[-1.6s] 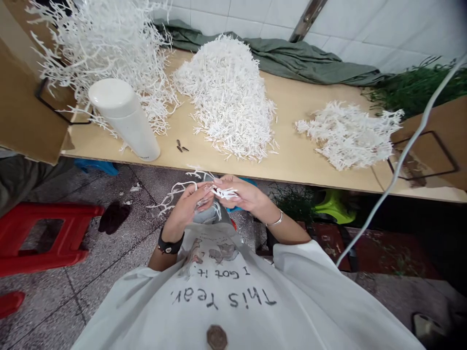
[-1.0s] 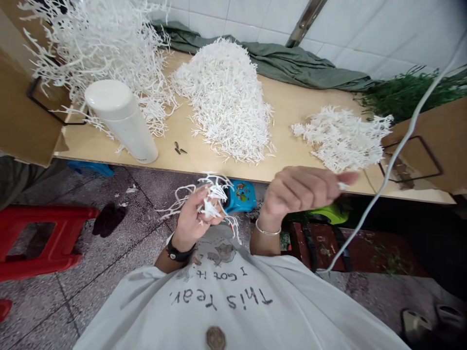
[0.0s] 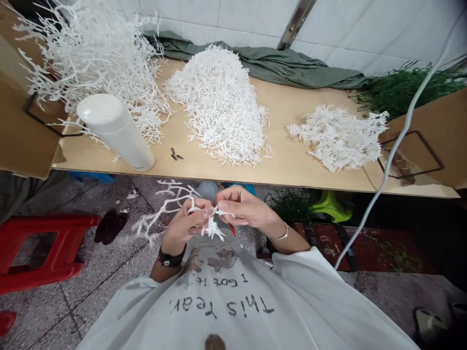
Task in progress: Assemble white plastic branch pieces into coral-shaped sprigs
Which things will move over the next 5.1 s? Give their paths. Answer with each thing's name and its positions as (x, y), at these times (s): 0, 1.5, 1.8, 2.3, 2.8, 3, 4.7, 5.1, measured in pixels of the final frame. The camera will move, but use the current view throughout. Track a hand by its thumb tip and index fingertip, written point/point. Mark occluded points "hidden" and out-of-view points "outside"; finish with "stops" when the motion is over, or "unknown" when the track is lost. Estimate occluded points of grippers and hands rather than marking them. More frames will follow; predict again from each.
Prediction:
white plastic branch stem: (186, 204) (179, 205) (180, 201) (195, 196) (184, 196) (185, 196) hidden hidden
left hand: (211, 206)/(206, 220) (205, 184)/(215, 190) (211, 186)/(211, 204) (203, 191)/(195, 210) (183, 185)/(184, 210) (188, 180)/(196, 208) (170, 218)/(186, 202) (189, 214)/(201, 211)
right hand: (216, 202)/(230, 213) (245, 131)/(250, 117) (212, 185)/(216, 194) (215, 178)/(225, 198) (236, 160)/(231, 185) (241, 160)/(236, 175) (90, 82)/(94, 15) (190, 109)/(195, 69)

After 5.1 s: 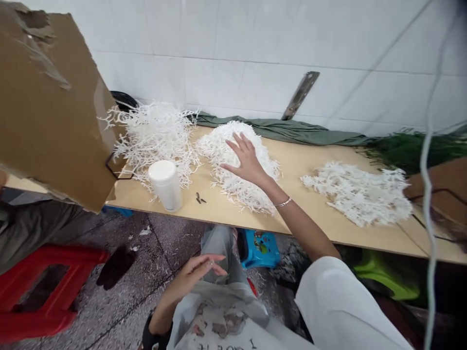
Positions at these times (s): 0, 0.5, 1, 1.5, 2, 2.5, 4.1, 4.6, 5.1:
heap of small white plastic pieces: (239, 163) (241, 161) (243, 162) (239, 159) (248, 157) (242, 159) stops
left hand: (213, 259)/(224, 258) (249, 256)/(255, 260) (280, 237)/(279, 218) (272, 211)/(265, 190) (267, 214)/(247, 179) (254, 213)/(232, 177) (248, 151)/(244, 144) (231, 147)/(230, 146) (226, 153)/(217, 151)
right hand: (220, 166)/(225, 140) (241, 175)/(247, 161) (243, 144)/(254, 128) (226, 141)/(236, 131) (276, 158)/(277, 147) (251, 206)/(267, 176) (264, 163)/(271, 142) (286, 156)/(276, 163) unknown

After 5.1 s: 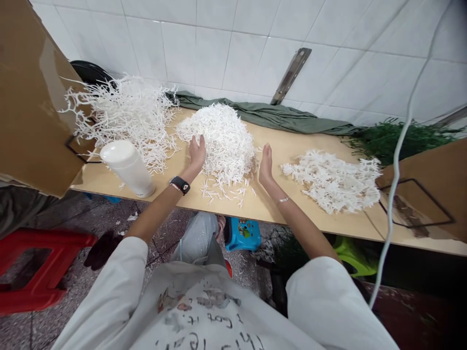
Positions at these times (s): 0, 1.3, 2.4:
heap of small white plastic pieces: (221, 144) (227, 136) (221, 131)
bundle of white coral sprigs: (334, 181) (334, 181) (334, 171)
left hand: (202, 138)/(195, 136) (220, 183)/(204, 157) (210, 176)/(197, 161)

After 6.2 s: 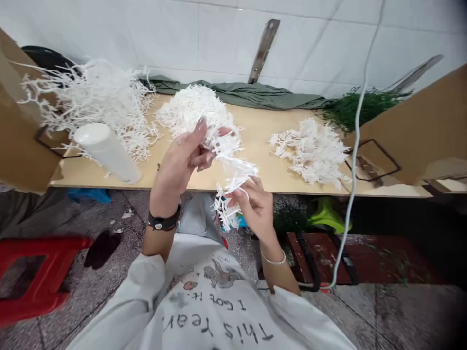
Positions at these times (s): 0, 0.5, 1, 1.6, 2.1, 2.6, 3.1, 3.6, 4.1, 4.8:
white coral-shaped sprig: (230, 175) (181, 243) (183, 296) (234, 265) (200, 197) (179, 176) (184, 185) (191, 202) (153, 196) (174, 202)
left hand: (205, 117)/(220, 139) (169, 251)/(174, 255) (170, 279)/(175, 237) (239, 260)/(219, 200) (201, 179)/(203, 159) (179, 165)/(175, 166) (182, 170)/(180, 167) (184, 185)/(186, 180) (142, 186)/(141, 195) (171, 189)/(169, 189)
right hand: (235, 191)/(233, 208) (196, 267)/(219, 218) (201, 301)/(196, 299) (253, 269)/(251, 250) (214, 219)/(215, 221) (188, 188)/(193, 195) (195, 193)/(196, 194) (204, 209)/(215, 225) (228, 176)/(231, 171) (187, 211)/(185, 211)

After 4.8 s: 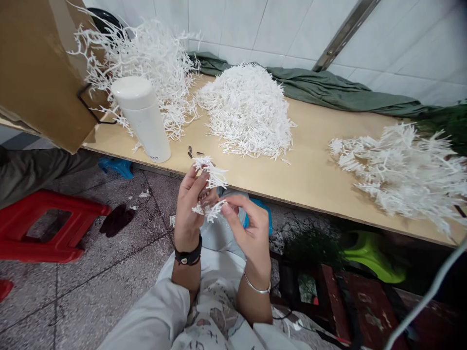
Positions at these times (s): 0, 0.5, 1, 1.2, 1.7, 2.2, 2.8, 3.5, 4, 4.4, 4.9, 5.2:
white coral-shaped sprig: (210, 192) (223, 217) (214, 208) (210, 193) (221, 202) (219, 212) (204, 199) (220, 197) (226, 200) stops
left hand: (210, 173)/(207, 172) (226, 186)/(224, 184) (201, 172)/(197, 172) (199, 171)/(198, 173) (207, 169)/(212, 169) (213, 177)/(214, 175) (195, 173)/(196, 166) (207, 172)/(207, 174) (213, 176)/(220, 169) (212, 177)/(219, 167) (209, 176)/(221, 168) (213, 179)/(221, 167)
right hand: (223, 208)/(221, 206) (246, 221)/(246, 235) (320, 207)/(300, 228) (323, 190)/(302, 201) (234, 196)/(229, 195) (229, 210)/(232, 224) (375, 220)/(330, 234) (235, 216)/(238, 212) (215, 217)/(234, 199) (224, 217)/(236, 202) (225, 216)/(236, 206) (227, 217)/(238, 206)

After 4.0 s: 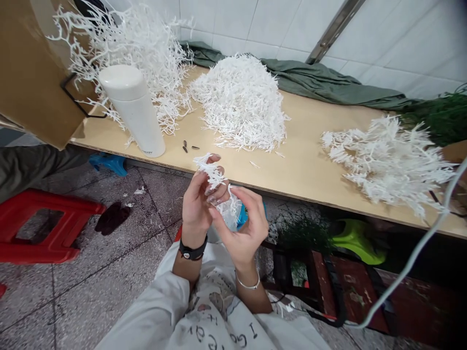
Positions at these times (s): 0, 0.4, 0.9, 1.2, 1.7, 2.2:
right hand: (212, 209)/(231, 192) (221, 210)/(233, 194) (222, 209)/(233, 197) stops

